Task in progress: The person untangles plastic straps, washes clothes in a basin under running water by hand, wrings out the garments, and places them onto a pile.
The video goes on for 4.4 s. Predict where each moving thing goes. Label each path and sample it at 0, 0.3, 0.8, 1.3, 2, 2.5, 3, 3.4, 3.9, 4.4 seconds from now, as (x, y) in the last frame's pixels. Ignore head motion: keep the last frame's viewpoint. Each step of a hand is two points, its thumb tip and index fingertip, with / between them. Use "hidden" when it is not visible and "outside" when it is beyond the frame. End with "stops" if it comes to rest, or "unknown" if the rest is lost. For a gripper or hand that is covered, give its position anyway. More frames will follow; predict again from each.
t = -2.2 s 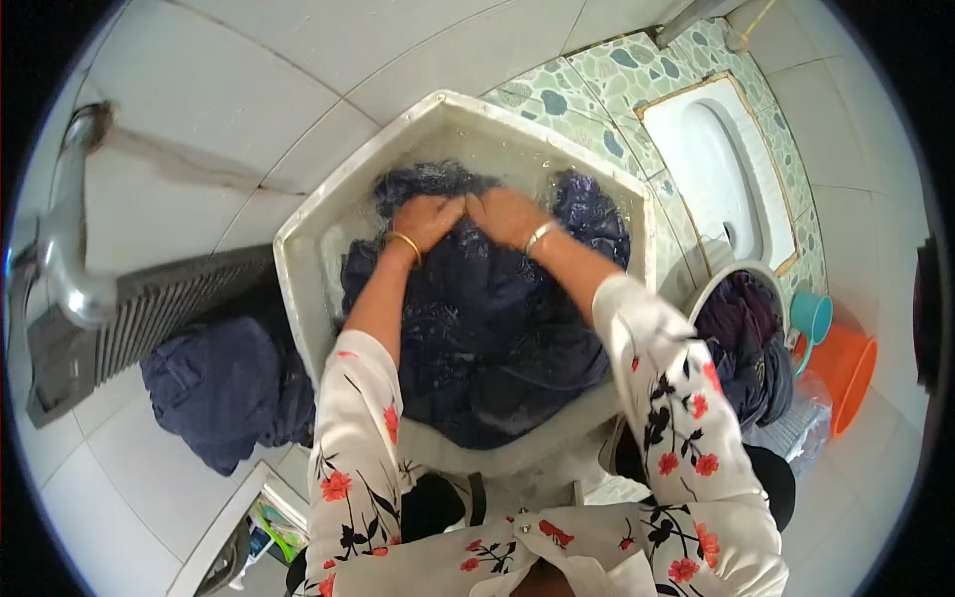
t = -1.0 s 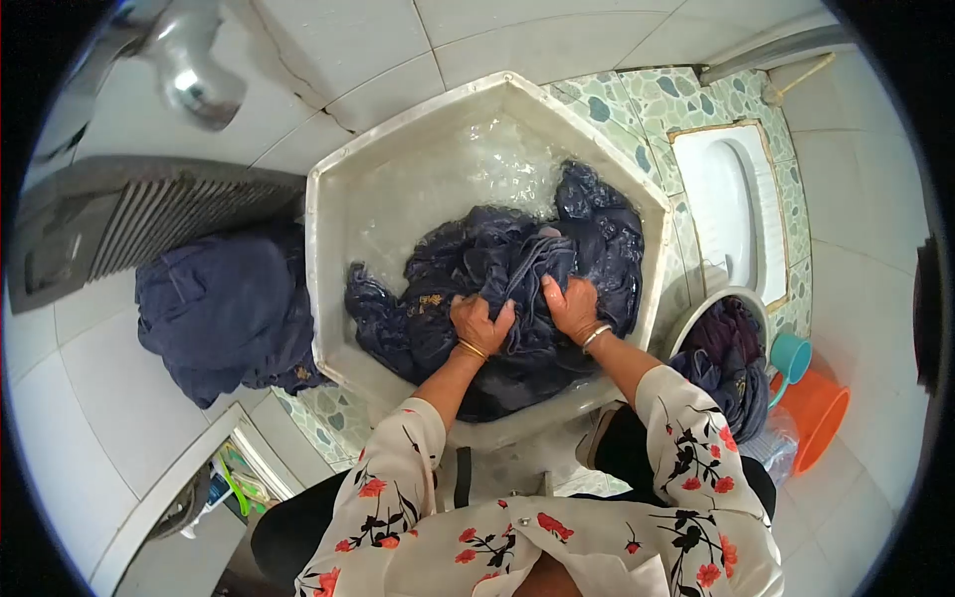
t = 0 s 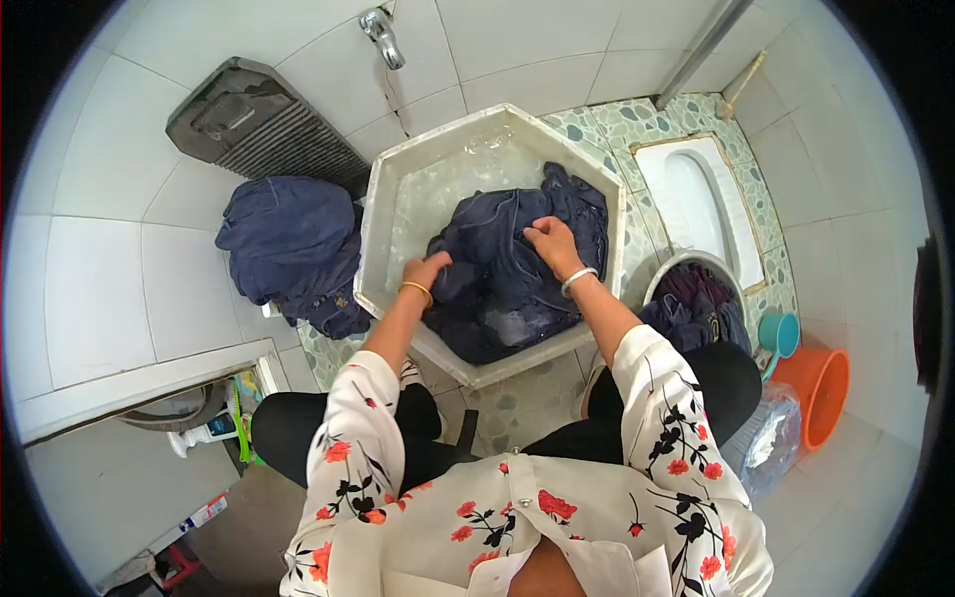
navy blue garment: (492, 246) (488, 253) (453, 252) (426, 144) (488, 191) (507, 171) (319, 129) (275, 234) stops
left hand: (447, 262)/(441, 269) (449, 254)/(445, 260) (465, 257)/(471, 243) (353, 142)/(371, 112) (520, 281)/(482, 216) (419, 148)/(440, 133) (156, 158)/(177, 120) (198, 254)/(172, 243) (281, 280)/(275, 242) (350, 323)/(346, 280)
right hand: (526, 232)/(535, 227) (509, 293)/(515, 278) (510, 257)/(537, 220) (532, 136)/(544, 131) (530, 185)/(514, 145) (607, 170)/(613, 153) (419, 215)/(416, 187) (461, 262)/(461, 261) (542, 328)/(544, 289) (490, 289)/(465, 262)

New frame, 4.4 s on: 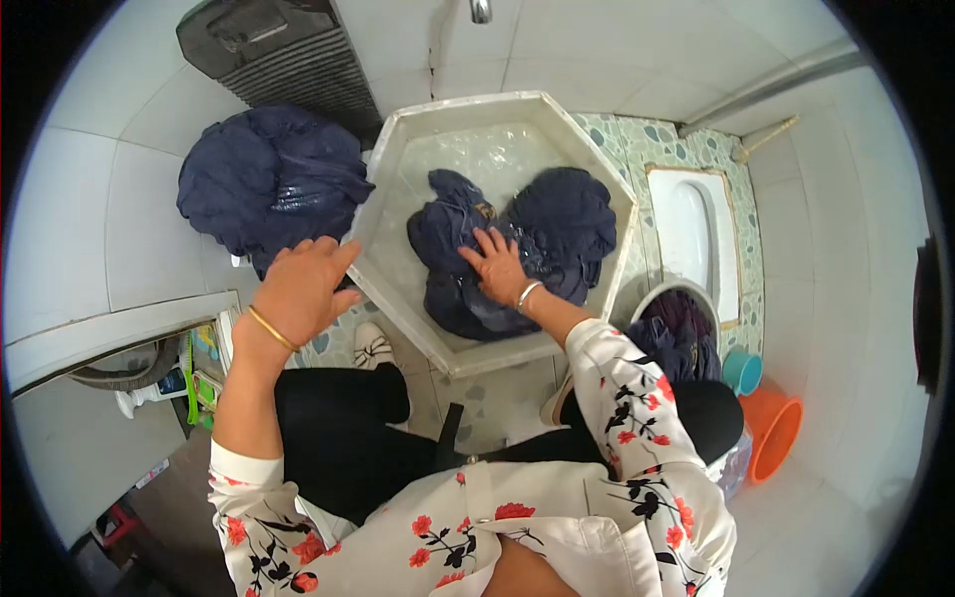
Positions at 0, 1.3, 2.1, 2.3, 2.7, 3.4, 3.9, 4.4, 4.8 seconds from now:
navy blue garment: (466, 257) (491, 229) (447, 249) (457, 258) (509, 230) (543, 174) (480, 126) (441, 168) (155, 130)
left hand: (351, 299)/(355, 248) (378, 299)/(395, 250) (359, 278)/(374, 231) (352, 281)/(365, 238) (390, 274)/(407, 227) (456, 166)/(461, 165) (368, 66)/(405, 54) (346, 93)/(370, 84) unknown
right hand: (487, 278)/(468, 245) (486, 154)/(481, 134) (446, 233)/(465, 225) (466, 224)/(464, 224) (548, 178)/(534, 167) (648, 151)/(623, 136) (577, 201)/(562, 197) (487, 247)/(487, 235) (174, 124)/(192, 119)

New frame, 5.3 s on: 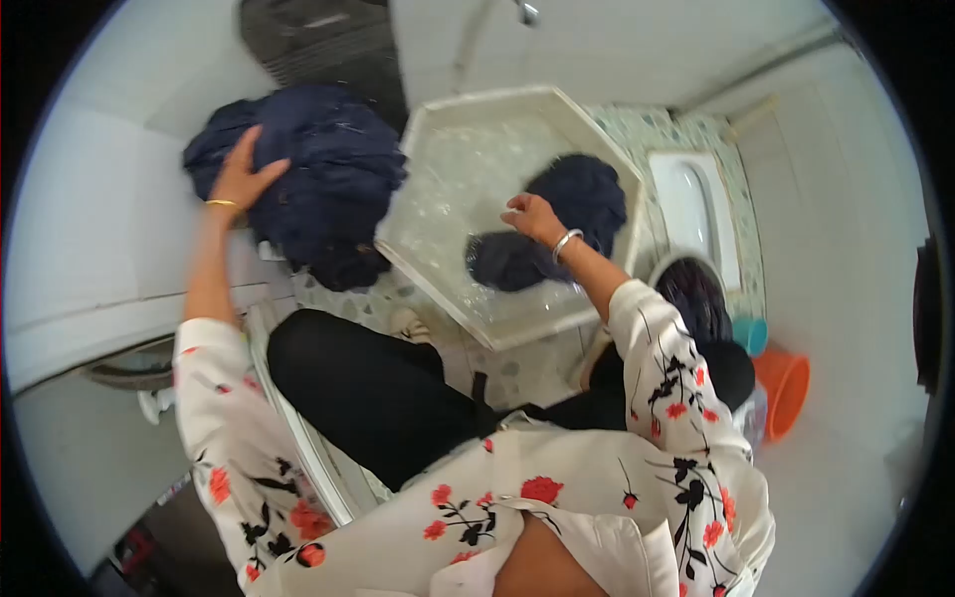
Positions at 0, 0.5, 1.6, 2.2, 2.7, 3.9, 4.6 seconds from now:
dark gray-navy garment: (510, 261) (517, 260) (552, 143) (472, 197) (478, 208) (480, 200) (484, 208)
left hand: (279, 164)/(256, 126) (447, 238)/(451, 197) (430, 213)/(432, 179) (424, 239)/(437, 192) (427, 231)/(434, 193) (427, 233)/(437, 190) (420, 229)/(424, 194)
right hand: (502, 217)/(510, 207) (541, 272)/(551, 258) (586, 82)/(585, 75) (471, 212)/(471, 176) (494, 205)/(506, 195) (455, 254)/(471, 207) (487, 229)/(487, 218)

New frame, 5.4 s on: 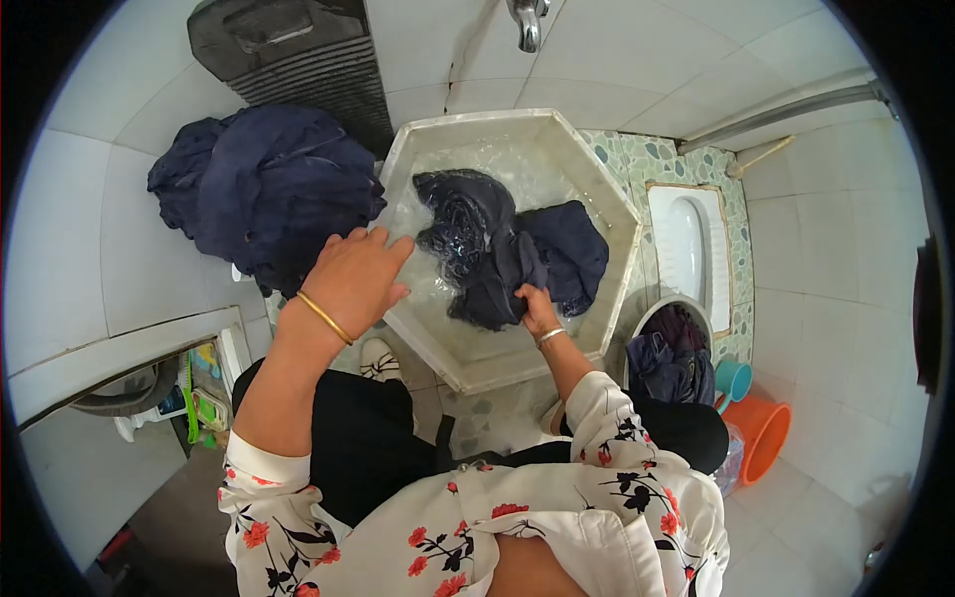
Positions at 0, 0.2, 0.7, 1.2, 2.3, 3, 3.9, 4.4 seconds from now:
dark gray-navy garment: (482, 246) (484, 253) (472, 242) (489, 275) (227, 58) (256, 175) stops
small navy garment: (567, 254) (567, 254) (567, 254) (567, 254) (567, 254) (556, 245) (583, 197) (538, 220)
left hand: (395, 290)/(400, 248) (399, 291)/(405, 247) (390, 303)/(400, 258) (405, 303)/(410, 268) unknown
right hand: (517, 289)/(520, 273) (527, 299)/(541, 284) (469, 259)/(489, 223) (507, 272)/(512, 271) (239, 200)/(275, 166) (538, 296)/(571, 249) (645, 183)/(629, 172) (591, 245)/(591, 236)

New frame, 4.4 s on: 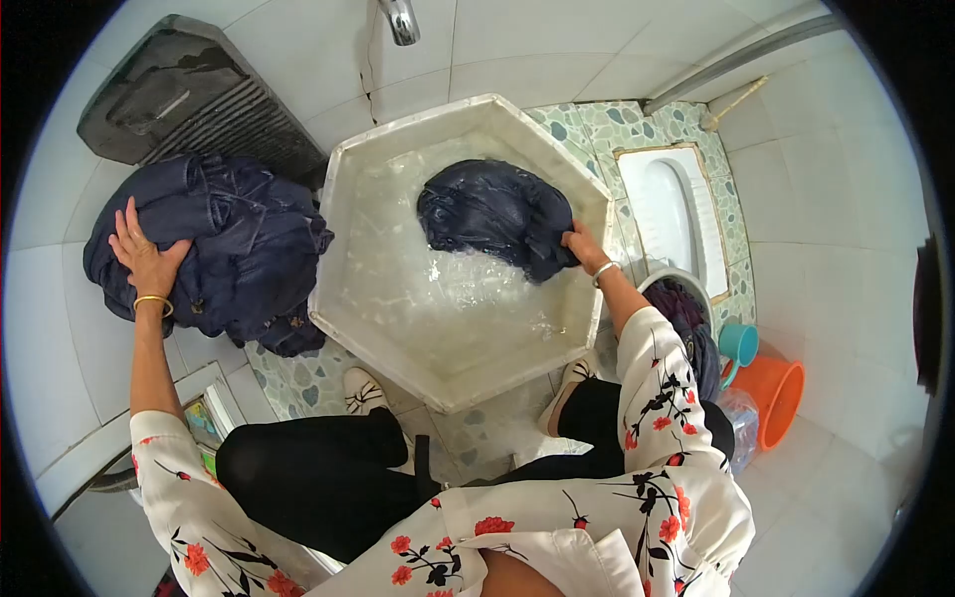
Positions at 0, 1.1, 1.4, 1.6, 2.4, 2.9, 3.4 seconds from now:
small navy garment: (497, 216) (509, 315) (524, 284) (496, 318) (128, 244) (157, 218) (145, 252)
left hand: (183, 236)/(135, 197) (260, 278)/(228, 201) (485, 322)/(439, 240) (532, 280)/(502, 245) (103, 265)/(76, 243) (125, 225)/(95, 215) (242, 282)/(222, 266)
right hand: (558, 234)/(558, 223) (533, 277)/(538, 297) (593, 304)/(574, 307) (515, 407)/(501, 399) (274, 297)/(260, 266) (461, 406)/(465, 397) (489, 389)/(490, 386)

